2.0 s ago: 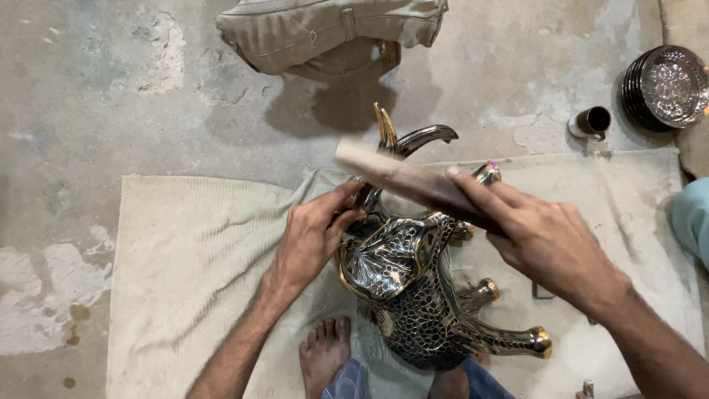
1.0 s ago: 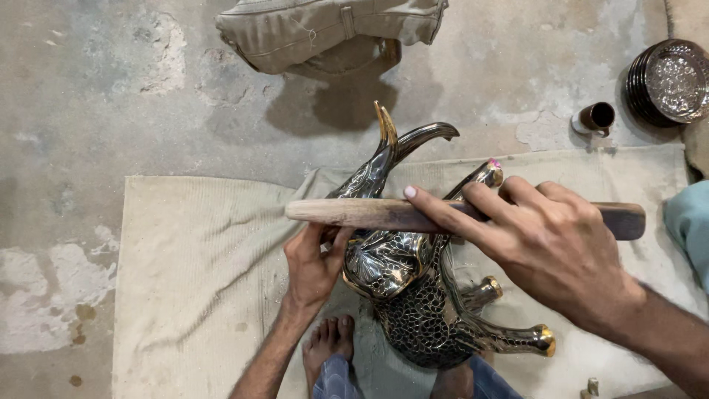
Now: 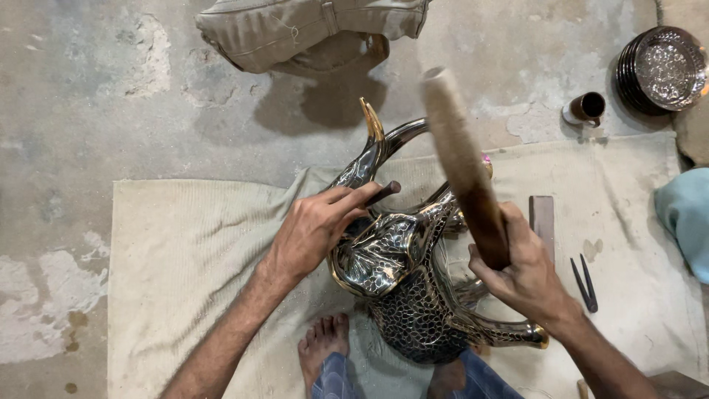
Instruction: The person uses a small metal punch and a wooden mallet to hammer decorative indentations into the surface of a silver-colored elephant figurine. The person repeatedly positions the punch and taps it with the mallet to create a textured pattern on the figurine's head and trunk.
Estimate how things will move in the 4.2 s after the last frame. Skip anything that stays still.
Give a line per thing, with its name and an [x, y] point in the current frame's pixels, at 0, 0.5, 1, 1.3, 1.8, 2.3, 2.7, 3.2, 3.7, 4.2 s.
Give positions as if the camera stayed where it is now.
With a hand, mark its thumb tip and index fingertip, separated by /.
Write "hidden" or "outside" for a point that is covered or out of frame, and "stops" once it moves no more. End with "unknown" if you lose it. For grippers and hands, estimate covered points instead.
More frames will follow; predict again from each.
wooden mallet stick: [474, 194] [447, 219] [445, 231] [464, 237] [493, 257] [471, 264] [494, 269] [465, 262] [492, 262] [482, 239]
small metal punch: [377, 196] [384, 206] [386, 206] [392, 213] [398, 223] [400, 226] [398, 229] [399, 231] [394, 229] [390, 216]
left hand: [363, 218]/[377, 186] [365, 221]/[382, 195] [362, 223]/[386, 198] [358, 221]/[392, 204] [363, 220]/[401, 212] [361, 217]/[407, 215] [363, 221]/[405, 217] [364, 221]/[404, 220] [358, 221]/[401, 218] [348, 222]/[385, 204]
right hand: [474, 253]/[480, 206] [469, 267]/[477, 227] [447, 277]/[469, 237] [449, 281]/[469, 251] [446, 296]/[458, 268] [433, 299]/[434, 279] [440, 300]/[446, 280] [440, 297]/[445, 274] [439, 295]/[446, 277] [440, 285]/[450, 265]

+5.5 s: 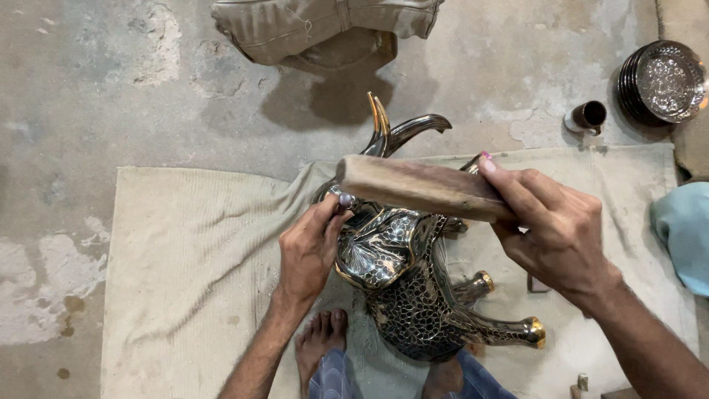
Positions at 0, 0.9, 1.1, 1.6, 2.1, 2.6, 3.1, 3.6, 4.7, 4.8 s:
wooden mallet stick: [460, 196] [479, 215] [471, 206] [469, 224] [450, 235] [463, 238] [474, 236] [485, 231] [466, 243] [455, 249]
small metal punch: [342, 203] [323, 229] [356, 195] [381, 205] [385, 208] [388, 210] [390, 206] [390, 205] [392, 210] [393, 214]
left hand: [340, 218]/[336, 194] [339, 217]/[328, 202] [355, 211]/[348, 182] [362, 221]/[381, 194] [356, 220]/[385, 196] [354, 219]/[389, 198] [354, 218]/[388, 194] [352, 216]/[389, 195] [357, 215]/[393, 199] [357, 217]/[394, 202]
right hand: [492, 206]/[488, 161] [493, 215]/[447, 187] [484, 245]/[492, 183] [462, 271]/[484, 228] [457, 280]/[477, 237] [453, 279]/[479, 241] [453, 279]/[469, 248] [452, 275]/[464, 241] [447, 283]/[453, 257] [439, 289]/[446, 262]

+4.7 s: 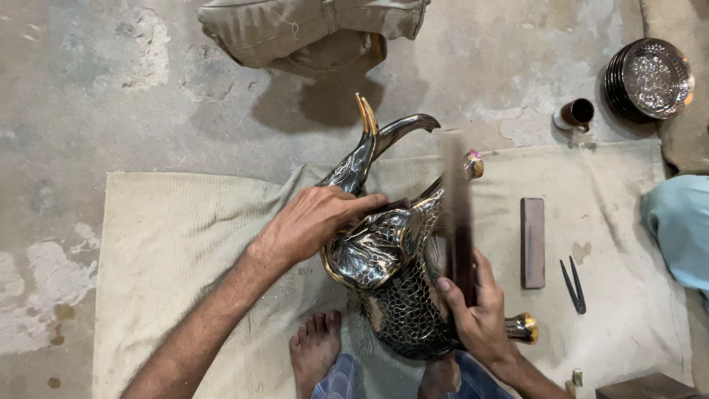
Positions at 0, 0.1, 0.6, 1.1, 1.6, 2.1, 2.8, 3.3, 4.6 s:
wooden mallet stick: [460, 238] [449, 244] [435, 252] [451, 200] [432, 197] [437, 198] [452, 167] [461, 179] [463, 195]
small metal punch: [385, 206] [386, 210] [387, 213] [309, 211] [305, 235] [306, 248] [335, 201] [357, 192] [327, 218]
left hand: [351, 213]/[386, 195] [351, 215]/[387, 198] [350, 218]/[384, 202] [324, 220]/[307, 202] [320, 227]/[305, 218] [320, 230]/[309, 215] [336, 217]/[333, 185] [343, 217]/[355, 180] [332, 221]/[324, 202]
right hand: [441, 278]/[448, 253] [434, 284]/[440, 258] [432, 289]/[437, 257] [449, 247]/[465, 192] [452, 201]/[416, 187] [439, 197]/[383, 189] [475, 202]/[457, 150] [473, 211]/[465, 155] [465, 202]/[437, 173]

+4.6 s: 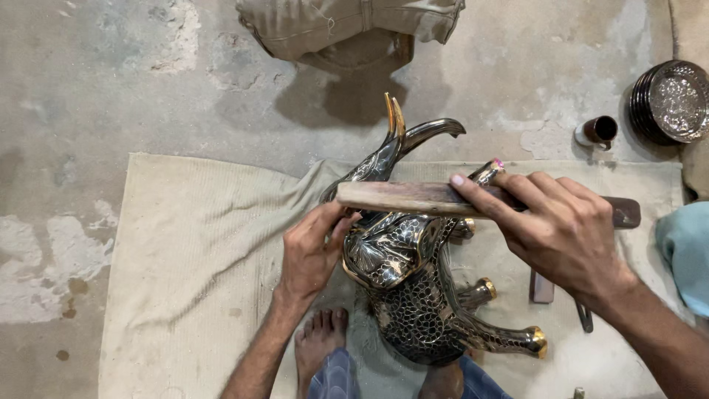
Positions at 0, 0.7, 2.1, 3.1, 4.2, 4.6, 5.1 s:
wooden mallet stick: [487, 203] [478, 198] [476, 171] [442, 152] [411, 185] [458, 189] [417, 211]
small metal punch: [345, 215] [350, 195] [338, 197] [319, 206] [314, 233] [311, 242] [312, 256]
left hand: [349, 219]/[344, 199] [344, 215]/[351, 178] [335, 211]/[337, 186] [335, 214]/[312, 192] [333, 218]/[314, 201] [330, 228]/[314, 210] [333, 230]/[324, 216]
right hand: [488, 210]/[464, 178] [478, 216]/[449, 175] [473, 180]/[442, 147] [445, 170]/[396, 130] [431, 190]/[374, 160] [436, 205]/[383, 184] [442, 212]/[387, 180]

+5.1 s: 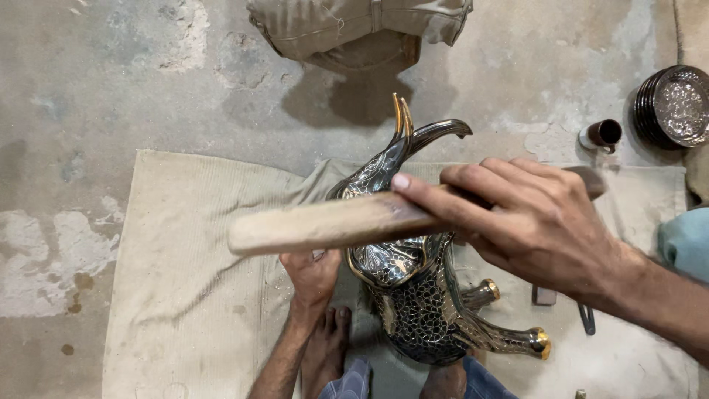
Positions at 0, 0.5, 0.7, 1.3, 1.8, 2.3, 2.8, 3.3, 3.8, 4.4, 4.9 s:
wooden mallet stick: [427, 211] [487, 166] [496, 151] [438, 99] [451, 83] [462, 80] [425, 72] [442, 76] [482, 106] [505, 153] [500, 159]
small metal punch: [318, 254] [335, 156] [351, 149] [331, 163] [331, 166] [332, 160] [335, 158] [340, 150] [368, 147] [386, 155] [384, 154]
left hand: [339, 228]/[330, 214] [346, 176]/[324, 135] [359, 173]/[345, 133] [349, 176]/[328, 156] [349, 179]/[328, 159] [349, 174]/[328, 149] [350, 174]/[332, 150] [354, 173]/[337, 145] [368, 176]/[367, 135] [374, 177]/[387, 141] [372, 177]/[380, 139]
right hand: [451, 212]/[398, 179] [501, 207]/[495, 140] [508, 195]/[501, 132] [454, 130]/[415, 70] [423, 88]/[373, 63] [451, 93]/[393, 65] [449, 87]/[393, 51] [459, 94]/[407, 59] [499, 135]/[468, 79] [503, 188]/[499, 137] [497, 182]/[493, 129]

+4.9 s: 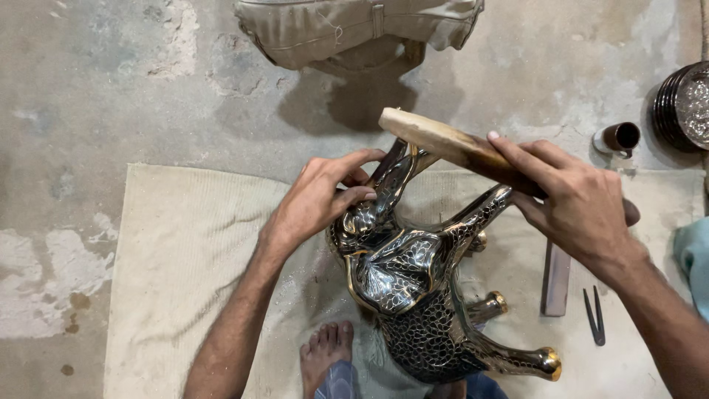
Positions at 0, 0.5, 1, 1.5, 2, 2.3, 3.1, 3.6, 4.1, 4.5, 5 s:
wooden mallet stick: [510, 170] [496, 111] [490, 98] [483, 110] [521, 143] [522, 113] [514, 114] [510, 132] [535, 149] [524, 187] [524, 204]
small metal punch: [384, 166] [367, 158] [351, 159] [354, 158] [382, 147] [381, 149] [371, 153] [387, 152] [400, 160] [411, 173] [397, 162]
left hand: [372, 191]/[380, 150] [370, 187]/[365, 145] [364, 183]/[348, 148] [368, 181]/[353, 148] [385, 180]/[379, 136] [384, 180]/[381, 137] [379, 173]/[368, 141] [388, 181]/[386, 141] [388, 189]/[399, 148] [391, 198]/[414, 164] [387, 189]/[401, 145]
right hand: [506, 193]/[503, 138] [515, 151]/[485, 92] [513, 128]/[474, 59] [509, 145]/[474, 79] [537, 172]/[515, 110] [538, 153]/[519, 80] [520, 132]/[473, 75] [527, 160]/[506, 95] [527, 191]/[536, 122] [526, 218]/[544, 164] [523, 226]/[537, 172]

